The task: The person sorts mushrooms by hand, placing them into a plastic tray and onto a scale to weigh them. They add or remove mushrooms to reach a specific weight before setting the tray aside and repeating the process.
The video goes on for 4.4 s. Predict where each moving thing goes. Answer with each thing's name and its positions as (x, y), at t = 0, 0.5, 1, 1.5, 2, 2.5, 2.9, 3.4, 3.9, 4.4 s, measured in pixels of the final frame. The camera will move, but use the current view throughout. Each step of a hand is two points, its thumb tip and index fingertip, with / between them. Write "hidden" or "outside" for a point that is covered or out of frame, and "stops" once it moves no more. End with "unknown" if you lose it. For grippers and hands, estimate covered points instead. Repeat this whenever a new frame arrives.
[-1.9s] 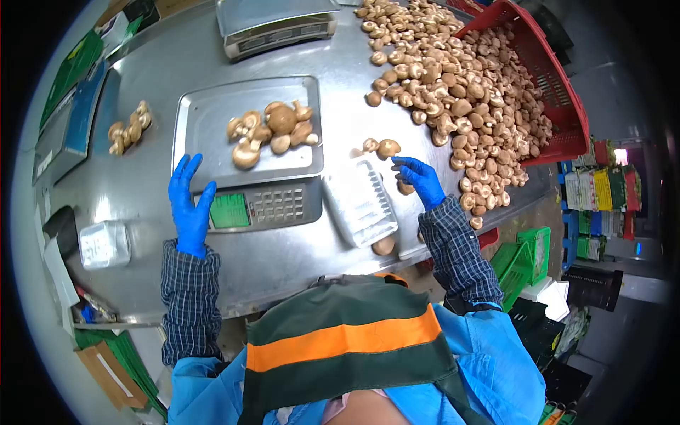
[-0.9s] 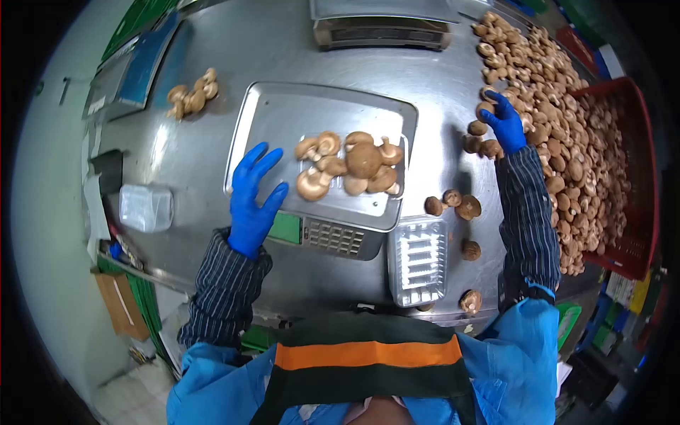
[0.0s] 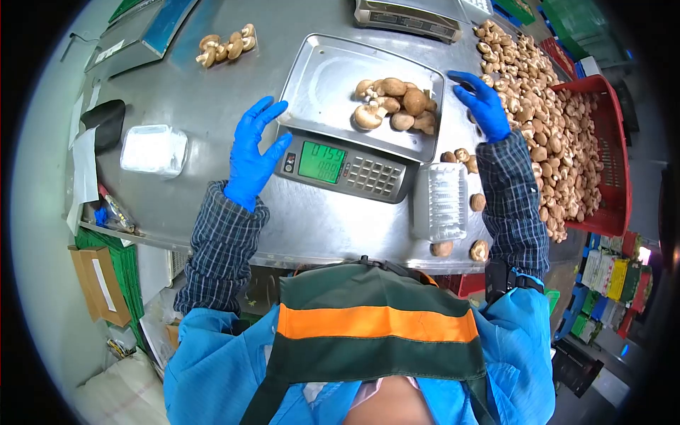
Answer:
clear plastic tray of mushrooms: (395, 105) (395, 105) (396, 106) (394, 105) (314, 76) (226, 88) (218, 77) (222, 72) stops
left hand: (286, 139)/(283, 106) (293, 148)/(287, 112) (363, 132)/(360, 72) (371, 121)/(360, 73) (293, 97)/(269, 55) (217, 106)/(194, 84) (211, 95)/(190, 75) (205, 97)/(180, 80) (226, 95)/(207, 67) (474, 179)/(508, 141)
right hand: (455, 89)/(449, 77) (469, 136)/(473, 114) (422, 139)/(429, 88) (410, 130)/(416, 86) (346, 101)/(346, 51) (244, 98)/(245, 66) (235, 88)/(239, 57) (260, 62)/(251, 31) (439, 233)/(449, 207) (450, 259)/(463, 240)

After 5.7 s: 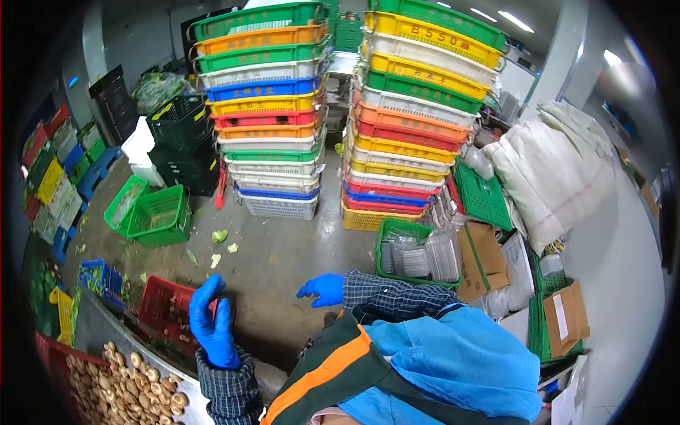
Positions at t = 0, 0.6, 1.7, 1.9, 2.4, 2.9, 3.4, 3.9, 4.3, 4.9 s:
clear plastic tray of mushrooms: outside outside outside outside outside outside outside (146, 358) (192, 395) outside
left hand: (226, 304)/(215, 282) (155, 393)/(106, 381) outside outside unknown
right hand: (313, 307)/(300, 295) (321, 323)/(305, 313) (262, 390)/(247, 395) outside outside outside outside (142, 350)/(135, 347) (179, 387)/(168, 384) (153, 419)/outside

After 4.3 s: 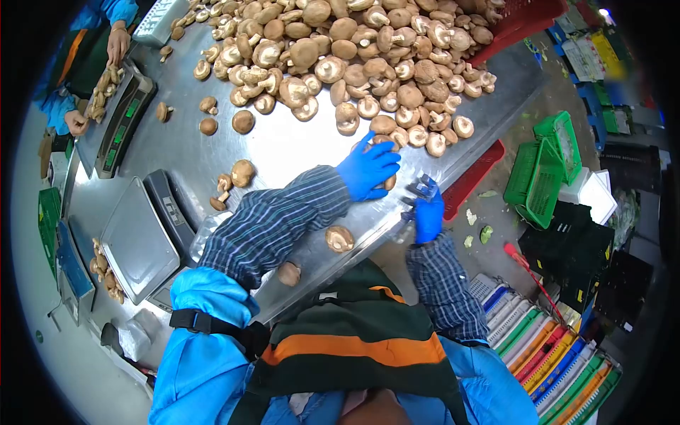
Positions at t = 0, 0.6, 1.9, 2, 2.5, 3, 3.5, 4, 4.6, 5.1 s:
clear plastic tray of mushrooms: (395, 207) (354, 110) (129, 264) (131, 259) (135, 253) (135, 253) (133, 256) (131, 250) (131, 259) (129, 267)
brown shiitake mushroom: hidden (355, 159) (152, 269) (152, 266) (154, 271) (154, 271) (151, 277) (141, 264) (139, 267) (137, 273)
left hand: (383, 186)/(396, 167) (358, 155)/(322, 91) (138, 284)/(115, 261) (139, 279)/(117, 257) (132, 298)/(111, 288) (128, 320)/(116, 311) (126, 270)/(114, 257) (144, 268)/(113, 249) (147, 272)/(113, 255) (153, 279)/(108, 259)
right hand: (414, 198)/(424, 175) (395, 108)/(363, 94) (153, 256)/(152, 247) (156, 257)/(156, 245) (168, 270)/(163, 248) (176, 275)/(160, 264) (150, 286)/(144, 272) (148, 270)/(133, 261) (129, 251)/(115, 240) (126, 243)/(107, 224)

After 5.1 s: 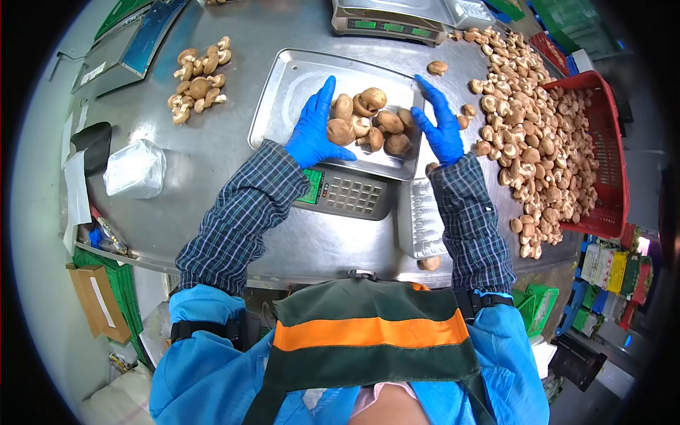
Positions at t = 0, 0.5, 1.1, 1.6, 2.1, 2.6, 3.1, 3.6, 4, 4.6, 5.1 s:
clear plastic tray of mushrooms: (371, 122) (371, 126) (364, 118) (367, 118) (356, 116) (348, 108) (195, 125) (190, 130) (185, 109) stops
brown shiitake mushroom: (375, 139) (374, 142) (373, 134) (364, 132) (356, 130) (348, 128) (202, 139) (196, 140) (190, 119) (184, 118) hidden
left hand: (350, 157)/(329, 78) (322, 158)/(312, 88) (353, 149)/(351, 85) (346, 148)/(339, 78) (341, 127)/(342, 87) (324, 130)/(312, 78) (185, 158)/(168, 120) (182, 154)/(169, 121) (175, 131)/(163, 103) (173, 129)/(153, 106) (273, 146)/(275, 97)
right hand: (413, 113)/(421, 80) (443, 127)/(455, 95) (366, 144)/(380, 90) (385, 145)/(400, 104) (368, 143)/(388, 103) (368, 131)/(387, 96) (218, 133)/(225, 91) (202, 134)/(220, 106) (201, 116)/(216, 86) (406, 140)/(417, 107) (434, 263)/(436, 263)

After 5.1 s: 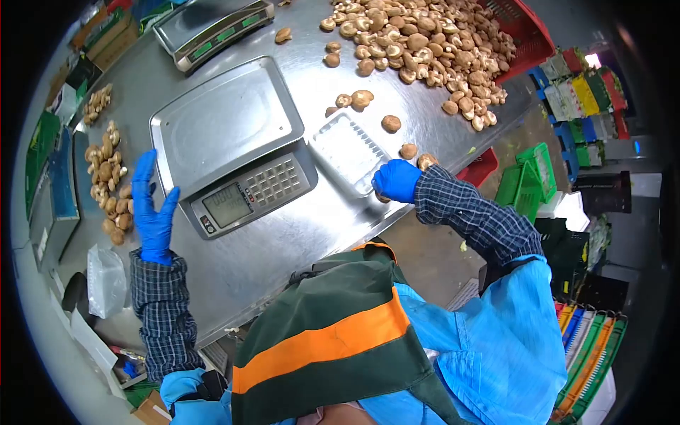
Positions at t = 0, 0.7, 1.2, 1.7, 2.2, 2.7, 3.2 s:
clear plastic tray of mushrooms: (351, 155) (341, 155) (378, 160) (421, 114) (400, 79) (399, 72) (391, 72)
left hand: (173, 191)/(149, 156) (291, 172)/(287, 151) (382, 139)/(386, 132) (403, 67)/(400, 40) (426, 82)/(424, 53) (421, 90)/(375, 46) (403, 100)/(334, 52)
right hand: (385, 188)/(387, 186) (377, 183)/(374, 181) (425, 124)/(421, 117) (441, 106)/(429, 98) (439, 76)/(420, 67) (435, 76)/(412, 66) (433, 71)/(403, 61)

